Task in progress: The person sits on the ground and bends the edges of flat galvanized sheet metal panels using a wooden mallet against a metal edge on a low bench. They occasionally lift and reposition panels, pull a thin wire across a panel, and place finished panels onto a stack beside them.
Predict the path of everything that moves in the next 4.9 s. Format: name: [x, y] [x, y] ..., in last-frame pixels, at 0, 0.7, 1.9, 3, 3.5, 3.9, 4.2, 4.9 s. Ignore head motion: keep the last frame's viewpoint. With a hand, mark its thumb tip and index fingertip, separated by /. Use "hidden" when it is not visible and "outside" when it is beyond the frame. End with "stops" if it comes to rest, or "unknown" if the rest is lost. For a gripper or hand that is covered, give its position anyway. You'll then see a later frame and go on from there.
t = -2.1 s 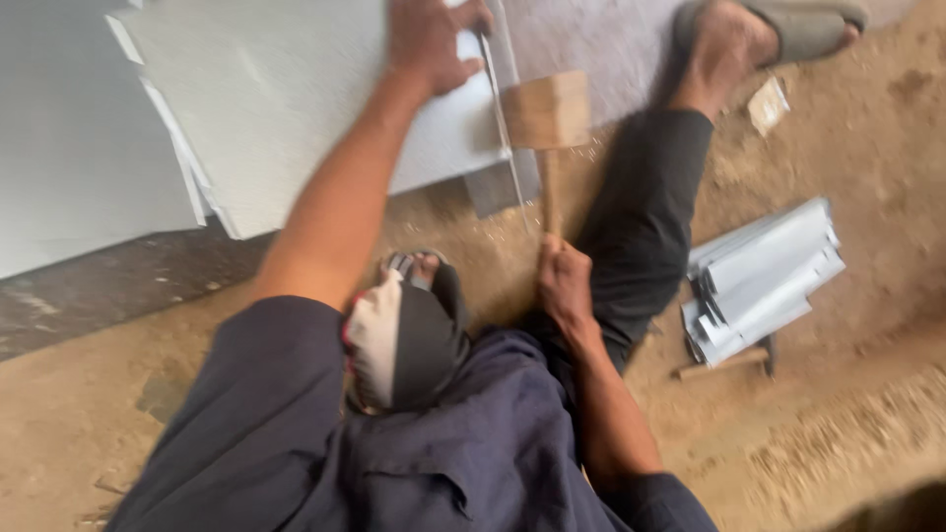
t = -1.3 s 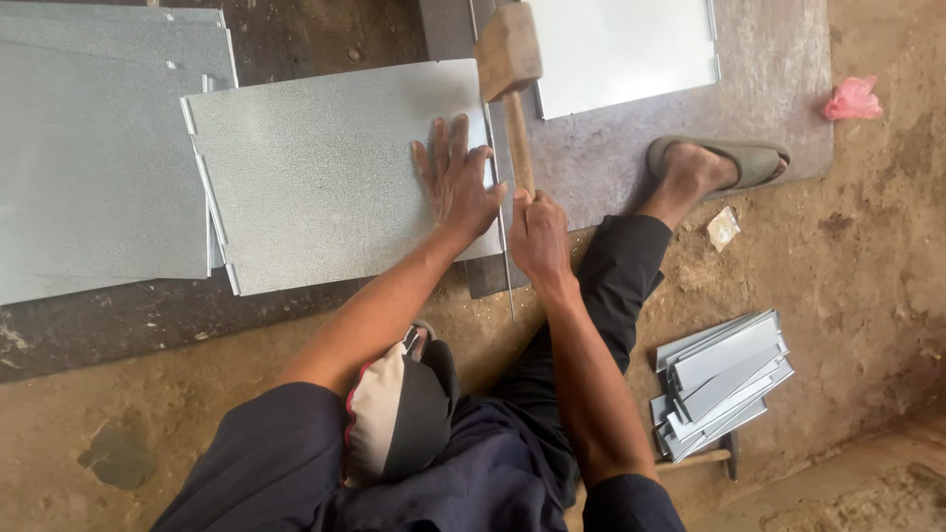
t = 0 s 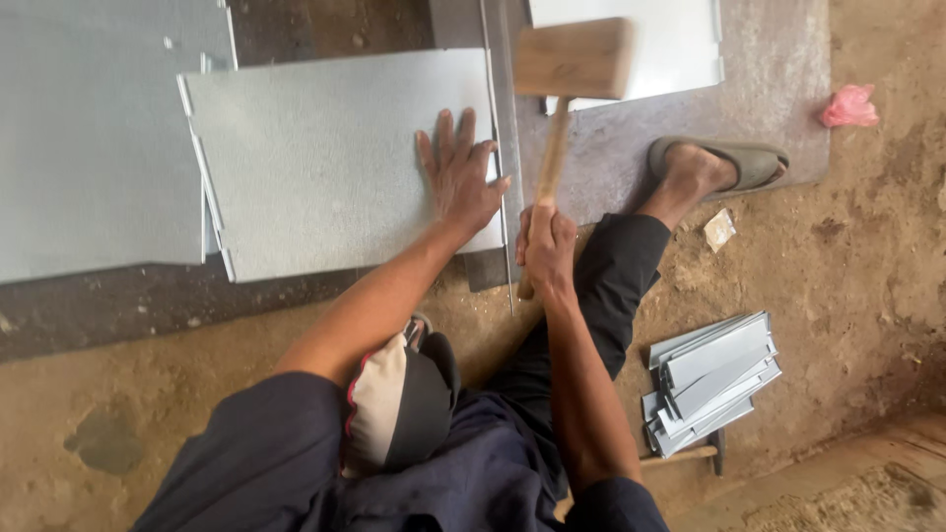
wooden mallet: [566, 95] [517, 83] [527, 208] [550, 170] [529, 203] [556, 173] [563, 129] [534, 179]
left hand: [506, 183]/[491, 152] [505, 186]/[492, 148] [468, 175]/[474, 94] [476, 199]/[464, 96] stops
right hand: [543, 197]/[526, 228] [521, 186]/[524, 202] [528, 296]/[526, 316] [545, 265]/[530, 299] [530, 293]/[527, 313] [532, 252]/[527, 269] [534, 222]/[528, 248] [530, 275]/[527, 290]

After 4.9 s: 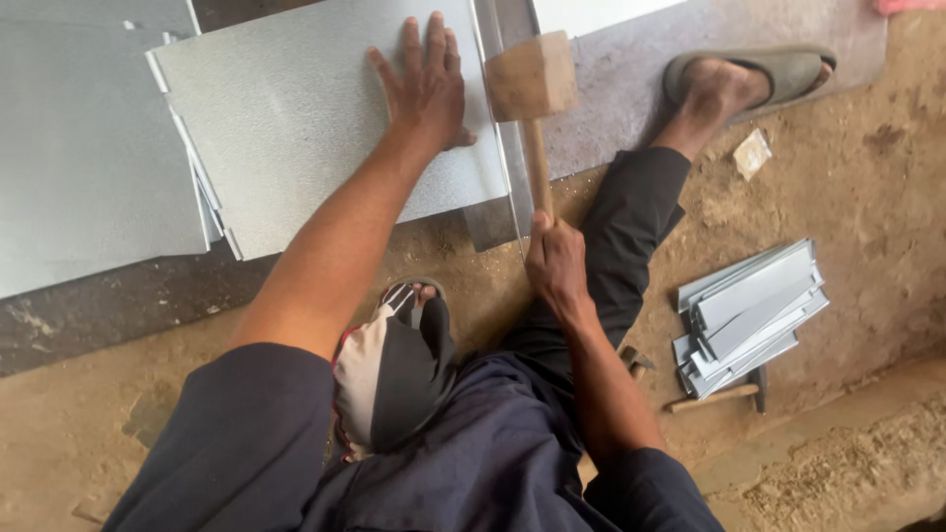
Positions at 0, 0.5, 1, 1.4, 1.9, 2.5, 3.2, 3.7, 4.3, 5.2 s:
wooden mallet: [529, 112] [525, 176] [515, 183] [516, 198] [522, 215] [524, 211] [508, 121] [496, 65] [477, 5] [495, 17]
galvanized sheet metal panel: [328, 118] [328, 117] [337, 121] [303, 113] [423, 127] [435, 127] [405, 114] [412, 92] [355, 75] [334, 70]
left hand: [474, 143]/[443, 28] [469, 147]/[446, 47] [321, 236]/[342, 226] [382, 215]/[383, 192] [465, 209]/[465, 202] [476, 207]/[477, 198] [471, 218]/[471, 205] [476, 215]/[474, 204] [469, 202]/[470, 196] [473, 177]/[475, 174]
right hand: [535, 218]/[534, 235] [538, 267]/[541, 286] [525, 271]/[531, 296] [522, 289]/[517, 311] [519, 313]/[514, 333] [520, 299]/[515, 319] [505, 238]/[502, 261] [496, 188]/[491, 212] [490, 150]/[485, 178] [495, 139]/[492, 171]

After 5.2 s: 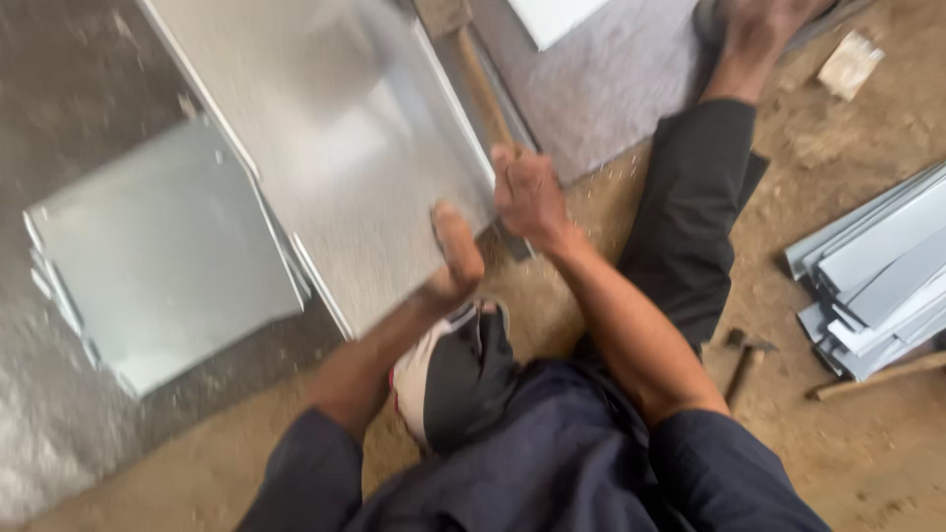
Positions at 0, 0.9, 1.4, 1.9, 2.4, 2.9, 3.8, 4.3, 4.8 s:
wooden mallet: [461, 37] [496, 139] [547, 179] [551, 153] [511, 44] outside [573, 160] [601, 152] [603, 162]
galvanized sheet metal panel: [325, 140] [353, 123] [277, 139] [352, 170] [344, 168] [340, 166] [340, 179] [357, 177] [338, 154]
thin metal wire: [486, 120] [486, 120] [486, 120] [486, 120] [486, 120] [486, 120] [486, 120] [486, 120] [485, 158]
left hand: [457, 192]/[457, 189] [438, 209]/[440, 211] [348, 242]/[338, 232] [456, 214]/[438, 188] [479, 152]/[424, 51] [475, 153]/[420, 46] [478, 161]/[435, 86] [500, 268]/[501, 251] [364, 212]/[369, 188]
right hand: [496, 146]/[507, 176] [536, 251]/[547, 274] [577, 269]/[584, 296] [579, 246]/[586, 274] [532, 160]/[546, 191] [516, 102]/[535, 138] [583, 263]/[584, 282] [596, 242]/[608, 259] [610, 282]/[610, 281]

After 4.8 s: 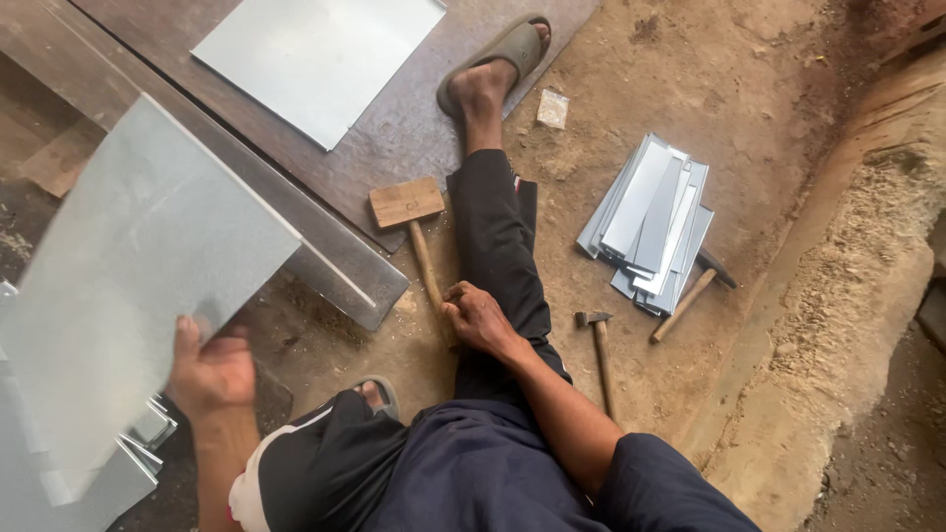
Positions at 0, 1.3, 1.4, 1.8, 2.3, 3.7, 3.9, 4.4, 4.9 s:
galvanized sheet metal panel: [140, 281] [201, 234] [218, 234] [208, 234] outside outside stops
galvanized sheet metal panel: [321, 44] [321, 44] [321, 44] [321, 44] [321, 44] [321, 44] [321, 44] [321, 44] [271, 20]
thin metal wire: [303, 244] [416, 276] [428, 262] [378, 319] [575, 226] [250, 216] [258, 199] [249, 191] [246, 192]
left hand: [184, 324]/[185, 302] [267, 338]/[292, 324] [281, 331]/[308, 317] [231, 323]/[220, 314] outside [218, 181]/[211, 156] [275, 210]/[235, 186] [306, 186]/[276, 164] [301, 187]/[280, 174]
right hand: [447, 304]/[450, 305] [396, 275]/[416, 272] [410, 260]/[425, 259] [396, 313]/[409, 315] [651, 261]/[657, 277] [367, 320]/[374, 330] [393, 313]/[407, 336] [360, 198]/[366, 189] [268, 106]/[271, 101]

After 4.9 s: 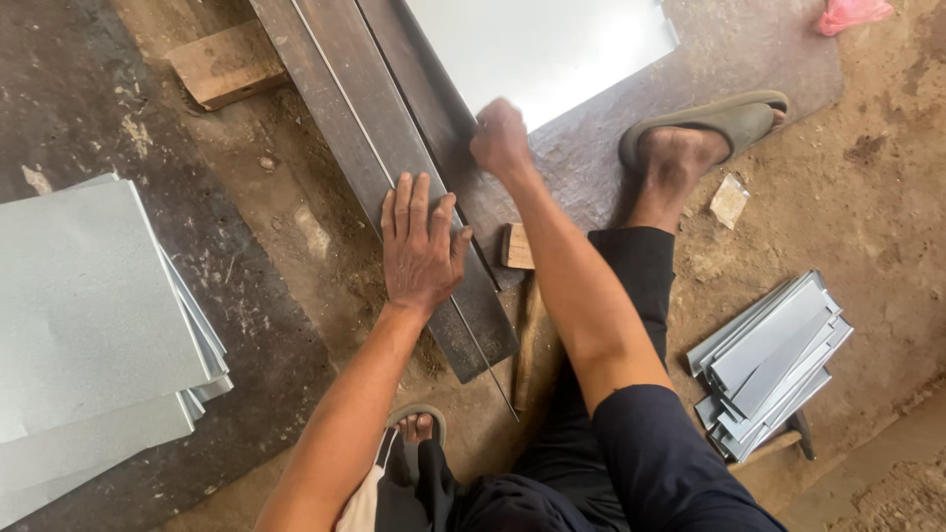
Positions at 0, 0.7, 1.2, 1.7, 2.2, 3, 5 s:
wooden mallet: [526, 266] [526, 266] [526, 266] [526, 266] [526, 266] [526, 266] [519, 332]
galvanized sheet metal panel: [540, 37] [462, 252] [493, 247] [330, 279] [304, 317] [310, 333] hidden
thin metal wire: [389, 177] [461, 337] [454, 324] [510, 305] [450, 292] [463, 286] [432, 238]
left hand: [468, 226]/[447, 195] [354, 285]/[352, 254] [421, 242]/[400, 220] [185, 358]/[154, 311] [167, 399]/[136, 377] [448, 265]/[452, 239] unknown
right hand: [467, 111]/[472, 107] [482, 392]/[488, 391] [488, 385]/[487, 413] [529, 370]/[521, 401] [501, 392]/[500, 420] [518, 404]/[519, 417] [534, 435]/[545, 455]

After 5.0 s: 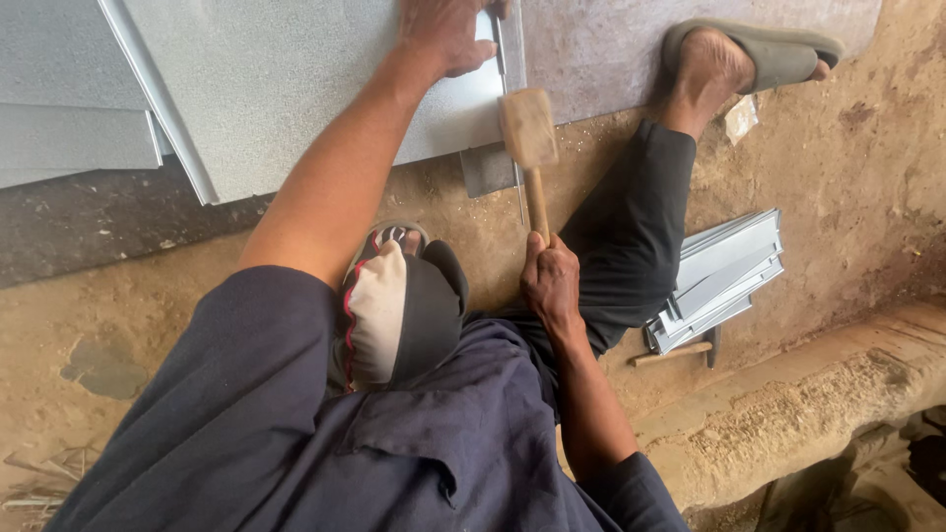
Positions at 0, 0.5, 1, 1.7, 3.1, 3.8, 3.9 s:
wooden mallet: [531, 160] [547, 145] [543, 161] outside outside outside outside
right hand: [535, 236]/[534, 262] [550, 228]/[538, 262] [544, 237]/[538, 260] [525, 39]/[527, 80] [547, 24]/[527, 79] [553, 47]/[545, 96] [555, 83]/[542, 130]

